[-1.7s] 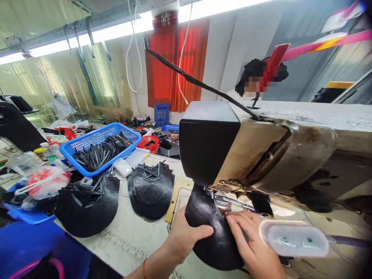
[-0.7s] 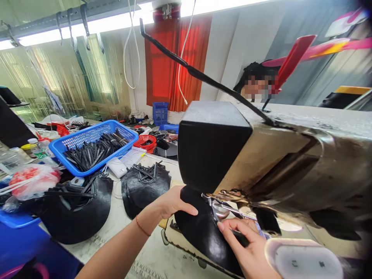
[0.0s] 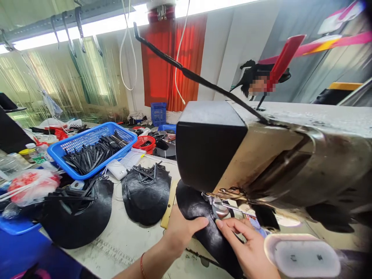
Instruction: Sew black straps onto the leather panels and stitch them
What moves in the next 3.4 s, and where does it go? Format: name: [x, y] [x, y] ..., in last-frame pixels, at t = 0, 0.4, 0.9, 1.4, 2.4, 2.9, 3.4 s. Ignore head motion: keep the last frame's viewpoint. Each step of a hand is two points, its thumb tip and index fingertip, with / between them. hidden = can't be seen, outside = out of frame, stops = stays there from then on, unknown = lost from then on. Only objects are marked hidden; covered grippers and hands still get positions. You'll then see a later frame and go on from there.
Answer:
black leather panel with strap: [206, 225] [210, 228] [211, 241] [218, 249] [208, 229] stops
left hand: [210, 220]/[204, 207] [202, 215]/[188, 189] [215, 222]/[201, 220] [208, 222]/[207, 223] [212, 222]/[208, 210] stops
right hand: [218, 221]/[219, 233] [219, 221]/[215, 230] [214, 220]/[208, 224] [236, 248]/[241, 266] [228, 233]/[224, 225] unknown

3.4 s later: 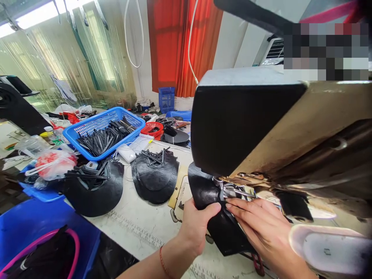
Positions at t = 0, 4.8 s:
black leather panel with strap: [216, 211] [210, 192]
thread snips: [257, 263] [229, 214]
right hand: [236, 214]/[223, 208] [220, 215]/[218, 228]

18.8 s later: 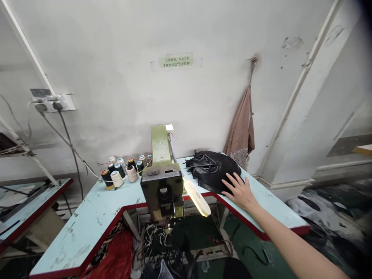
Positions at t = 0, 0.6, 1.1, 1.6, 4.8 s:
black leather panel with strap: hidden hidden [189, 268] outside [178, 247]
right hand: [225, 190]/[223, 181] [234, 188]/[234, 181] [213, 215]/[207, 212] [194, 272]/[189, 264] [168, 231]/[171, 226]

